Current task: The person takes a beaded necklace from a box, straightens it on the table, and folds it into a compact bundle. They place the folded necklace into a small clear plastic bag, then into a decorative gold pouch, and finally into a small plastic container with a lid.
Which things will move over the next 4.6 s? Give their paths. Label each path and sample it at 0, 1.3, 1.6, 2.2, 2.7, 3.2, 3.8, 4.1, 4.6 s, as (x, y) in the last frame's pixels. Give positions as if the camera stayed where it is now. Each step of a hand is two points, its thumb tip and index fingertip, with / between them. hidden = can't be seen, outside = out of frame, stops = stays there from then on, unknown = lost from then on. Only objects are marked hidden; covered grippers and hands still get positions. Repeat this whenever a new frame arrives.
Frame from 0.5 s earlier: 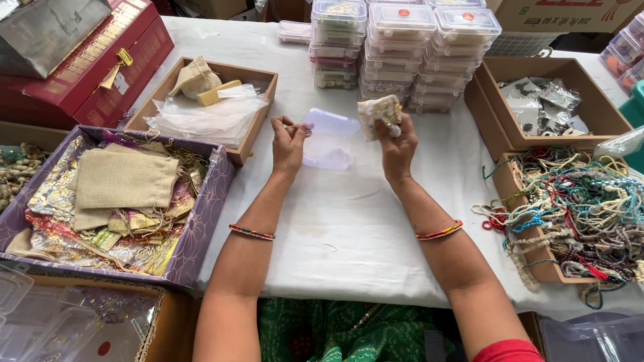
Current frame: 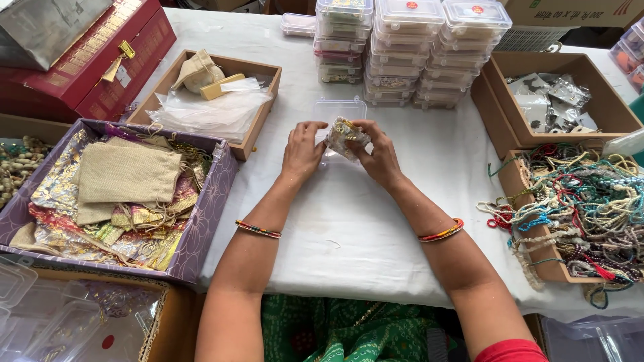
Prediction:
small clear plastic container with lid: (339, 139) (342, 147) (344, 144) (342, 146) (343, 145) (341, 143) (342, 152) (344, 143) (343, 142)
decorative gold and white pouch: (345, 138) (342, 155) (342, 160) (338, 161) (343, 160) (343, 154) (343, 153) (344, 146) (343, 143)
left hand: (325, 143)/(324, 126) (341, 142)/(332, 130) (348, 181)/(341, 147) (344, 174)/(339, 151) (344, 172)/(341, 150) (341, 171)/(336, 155) (340, 164)/(341, 126) (333, 154)/(335, 131) (337, 153)/(335, 133)
right hand: (348, 143)/(353, 123) (348, 144)/(348, 134) (349, 146)/(350, 142) (346, 154)/(345, 151) (345, 156)/(348, 151) (341, 154)/(354, 127) (340, 168)/(345, 145) (351, 160)/(348, 137) (350, 154)/(354, 127)

